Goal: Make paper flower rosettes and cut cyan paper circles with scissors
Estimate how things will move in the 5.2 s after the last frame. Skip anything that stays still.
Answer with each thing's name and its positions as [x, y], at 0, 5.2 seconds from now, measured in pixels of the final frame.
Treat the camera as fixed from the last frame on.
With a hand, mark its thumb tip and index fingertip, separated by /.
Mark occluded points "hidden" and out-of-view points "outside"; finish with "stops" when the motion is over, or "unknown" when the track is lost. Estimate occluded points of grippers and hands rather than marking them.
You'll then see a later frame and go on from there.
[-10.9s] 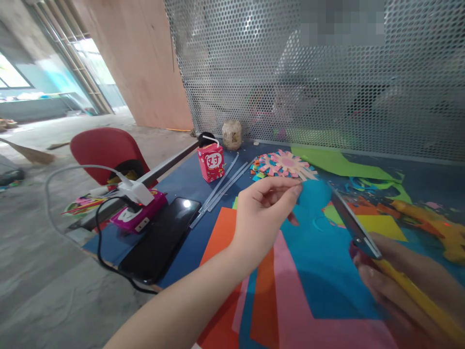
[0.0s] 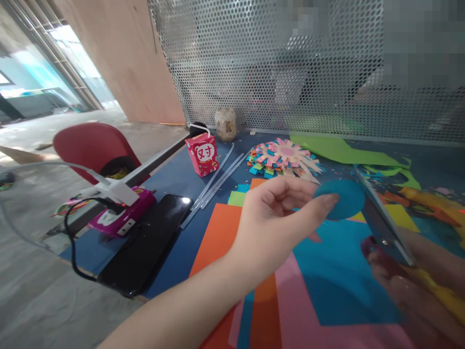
left hand: [356, 196]/[326, 202] [328, 182]/[313, 192]

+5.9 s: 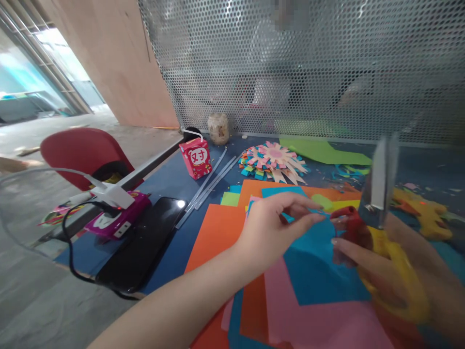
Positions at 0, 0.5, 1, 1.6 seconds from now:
scissors with yellow and red handles: [374, 222] [382, 207] [362, 205] [349, 202]
left hand: [325, 214]/[320, 210] [324, 265]/[315, 207] [283, 221]/[294, 232] [283, 178]/[276, 179]

